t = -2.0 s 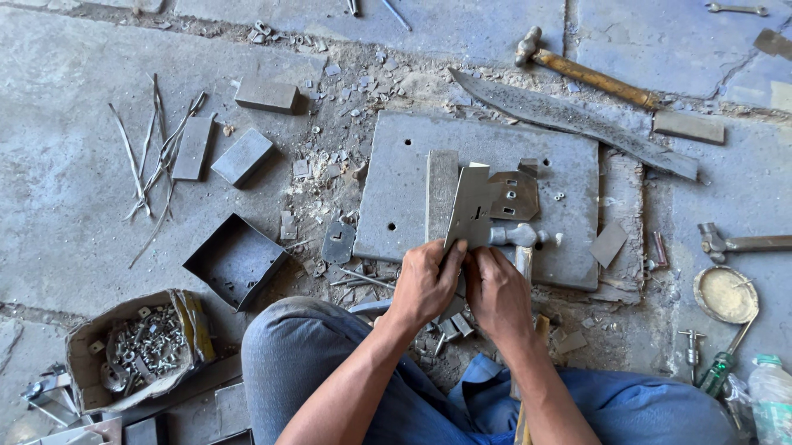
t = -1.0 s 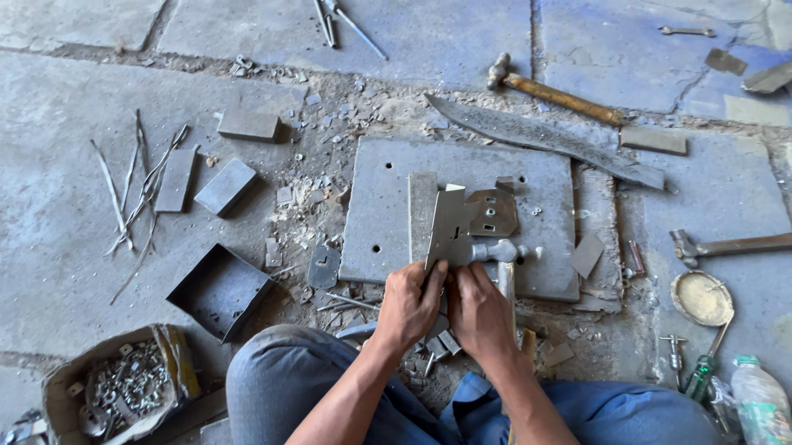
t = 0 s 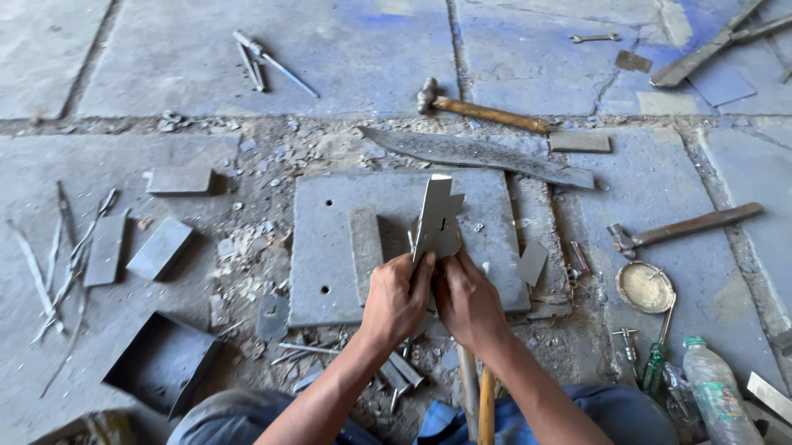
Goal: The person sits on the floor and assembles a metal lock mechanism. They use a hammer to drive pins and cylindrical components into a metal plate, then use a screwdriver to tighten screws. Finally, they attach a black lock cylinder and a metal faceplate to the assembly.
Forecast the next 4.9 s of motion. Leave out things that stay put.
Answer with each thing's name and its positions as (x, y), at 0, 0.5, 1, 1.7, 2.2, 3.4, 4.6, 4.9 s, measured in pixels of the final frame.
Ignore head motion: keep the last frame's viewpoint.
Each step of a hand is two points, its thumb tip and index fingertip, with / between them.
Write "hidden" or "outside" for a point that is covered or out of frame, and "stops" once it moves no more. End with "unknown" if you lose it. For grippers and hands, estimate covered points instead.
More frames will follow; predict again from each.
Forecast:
metal lock plate with keyhole and black lock body: (436, 231) (434, 228) (438, 236) (406, 233) (402, 231) stops
left hand: (430, 257)/(417, 278) (427, 251)/(425, 262) (431, 259)/(432, 260) (404, 243)/(404, 259) (401, 242)/(400, 260) (394, 243)/(396, 267) stops
right hand: (443, 279)/(441, 268) (441, 277)/(439, 267) (441, 273)/(441, 269) (431, 295)/(420, 288) (424, 292)/(422, 290) (427, 287)/(420, 262) (424, 288)/(425, 245) (421, 284)/(425, 242)

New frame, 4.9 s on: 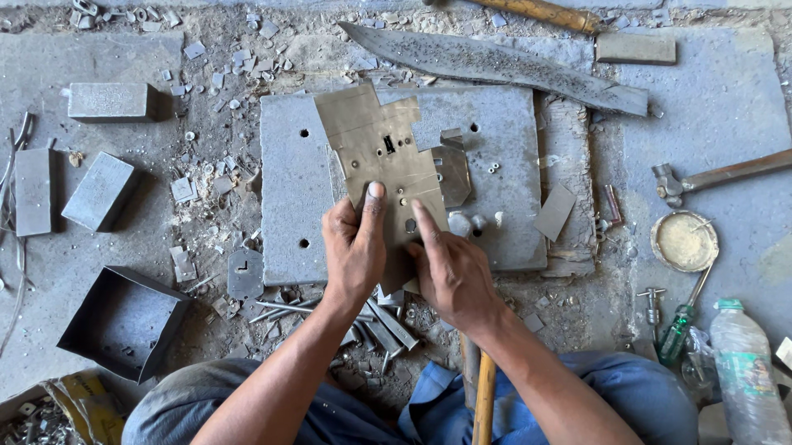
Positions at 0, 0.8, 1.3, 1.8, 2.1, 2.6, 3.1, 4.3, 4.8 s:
metal lock plate with keyhole and black lock body: (387, 176) (387, 176) (389, 179) (388, 182) (393, 185) (390, 176) (385, 175) (358, 170) (341, 164)
left hand: (377, 188)/(379, 223) (376, 190)/(389, 213) (376, 193)/(388, 222) (377, 190)/(384, 228) (379, 191)/(386, 228) (380, 189)/(389, 220) (374, 188)/(383, 221) (333, 163)/(338, 188) (312, 145)/(322, 156)
right hand: (414, 245)/(420, 199) (412, 245)/(416, 202) (413, 251)/(405, 209) (419, 258)/(409, 214) (421, 254)/(408, 216) (419, 257)/(403, 212) (419, 253)/(405, 213) (536, 209)/(560, 173) (677, 314)/(716, 299)

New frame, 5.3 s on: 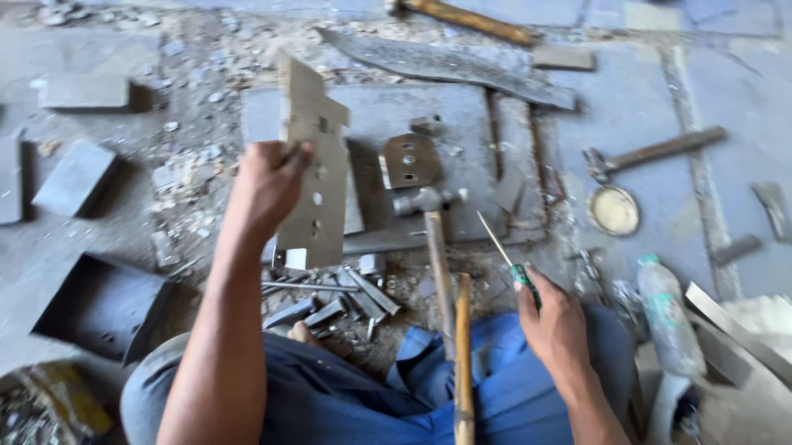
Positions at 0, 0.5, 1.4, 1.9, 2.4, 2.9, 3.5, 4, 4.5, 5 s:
metal lock plate with keyhole and black lock body: (313, 173) (301, 183) (298, 112) (352, 158) (351, 172) (357, 178) (359, 180) (368, 172) (358, 174) (355, 177)
green-handled screwdriver: (515, 268) (391, 250) (219, 266) (456, 235) (399, 247) (408, 248) (427, 222) (434, 217) (433, 220) (421, 257)
left hand: (308, 145)/(298, 176) (297, 154)/(289, 171) (308, 129)/(309, 134) (347, 136)/(337, 139) (353, 155)/(337, 164) (357, 166)/(338, 169) (363, 165)/(344, 170) (364, 166)/(348, 172) (361, 162)/(343, 167) (353, 152)/(337, 160)
right hand: (520, 284)/(528, 263) (421, 268)/(414, 245) (285, 255)/(291, 230) (470, 265)/(482, 228) (413, 268)/(422, 235) (420, 268)/(429, 240) (458, 227)/(447, 230) (454, 229)/(448, 225) (452, 238)/(449, 216) (437, 276)/(433, 249)

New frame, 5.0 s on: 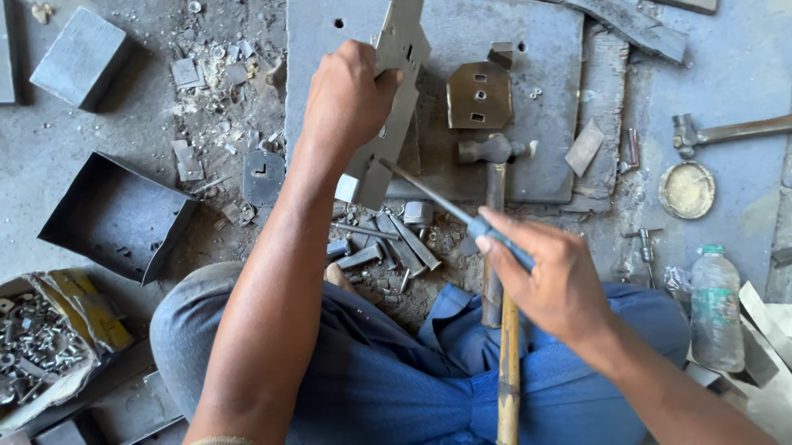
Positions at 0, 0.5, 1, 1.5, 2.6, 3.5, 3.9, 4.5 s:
metal lock plate with keyhole and black lock body: (394, 109) (394, 111) (394, 111) (398, 103) (398, 92) stops
green-handled screwdriver: (475, 225) (469, 226) (480, 203) (491, 188) (482, 194) (483, 199) (488, 193) (484, 183)
right hand: (485, 246)/(482, 214) (474, 246)/(476, 210) (485, 220)/(479, 195) (507, 214)/(516, 188) (496, 201)/(511, 212) (501, 204)/(502, 212) (506, 214)/(504, 184) (512, 197)/(506, 178)

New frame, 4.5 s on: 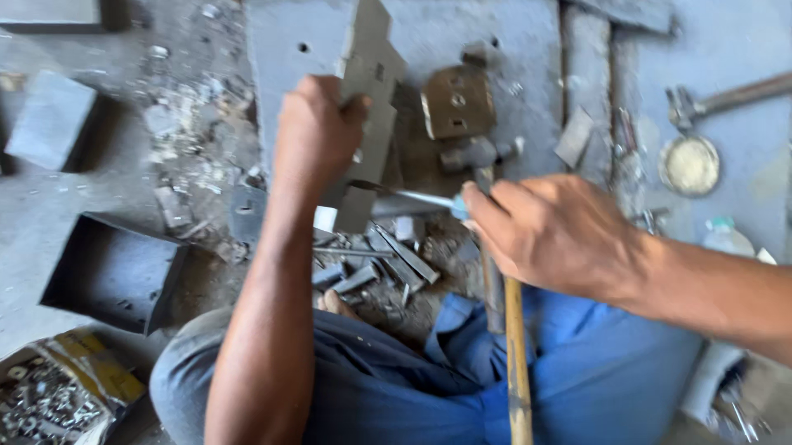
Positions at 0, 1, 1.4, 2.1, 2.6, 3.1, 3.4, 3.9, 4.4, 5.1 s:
metal lock plate with keyhole and black lock body: (369, 121) (186, 30) (180, 37) (345, 50) (361, 69) (359, 64) (357, 64) (353, 44) (312, 45) (317, 46)
green-handled screwdriver: (458, 205) (580, 186) stops
ball-peen hammer with worn greyish handle: (491, 266) (491, 266) (491, 266) (491, 266) (493, 244) (385, 125) (447, 6) (439, 138) (500, 38) (416, 116)
left hand: (368, 104)/(346, 115) (155, 30)/(165, 27) (149, 39)/(167, 35) (317, 54)/(322, 47) (336, 71)/(343, 63) (342, 69)/(350, 67) (337, 70)/(347, 70) (329, 57)/(334, 53) (312, 68)/(307, 59) (320, 61)/(319, 60)
right hand: (486, 218)/(478, 198) (452, 229)/(459, 198) (410, 235)/(416, 222) (442, 196)/(477, 148) (476, 246)/(485, 217) (415, 129)/(434, 49) (481, 64)/outside (459, 145)/(494, 64) (489, 95)/outside (441, 130)/(455, 52)

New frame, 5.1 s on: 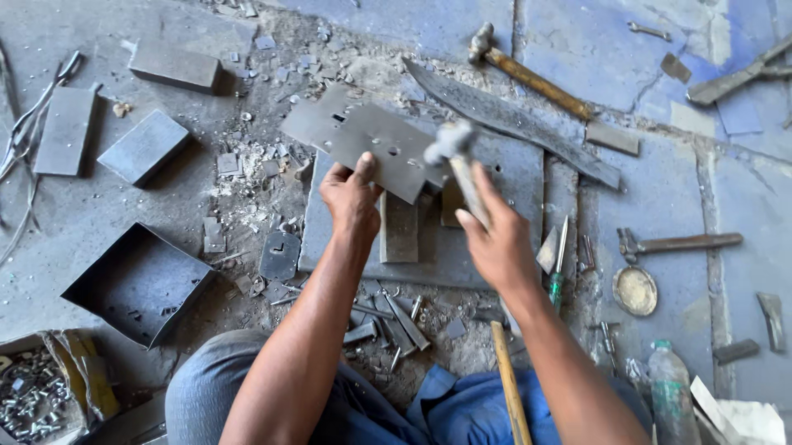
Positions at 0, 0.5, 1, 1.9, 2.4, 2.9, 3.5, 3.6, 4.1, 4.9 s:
metal lock plate with keyhole and black lock body: (369, 143) (407, 154) (397, 151) (318, 80) (275, 84) (332, 110) (402, 194) (392, 198) (398, 203) (428, 227)
ball-peen hammer with worn greyish handle: (469, 192) (529, 175) (487, 142) (587, 263) (577, 271) stops
small hammer with long yellow handle: (510, 383) (510, 383) (510, 383) (510, 383) (510, 383) (510, 383) (510, 383) (510, 383) outside outside
thick hollow metal nut: hidden hidden hidden (401, 166) (401, 166) (404, 150) (446, 150) stops
left hand: (368, 153)/(367, 153) (396, 162)/(395, 162) (392, 164)/(392, 162) (302, 118)/(314, 105) (246, 102)/(267, 112) (314, 102)/(328, 104) (427, 226)/(423, 201) (412, 240)/(411, 206) (409, 250)/(409, 212) (407, 324)/(419, 323)
right hand: (459, 215)/(478, 163) (506, 200)/(547, 141) (463, 179)/(494, 130) (579, 269)/(593, 245) (370, 247)/(429, 202) (404, 147)/(409, 119) (469, 208)/(460, 199) (481, 207)/(462, 189) (467, 351)/(507, 317) outside

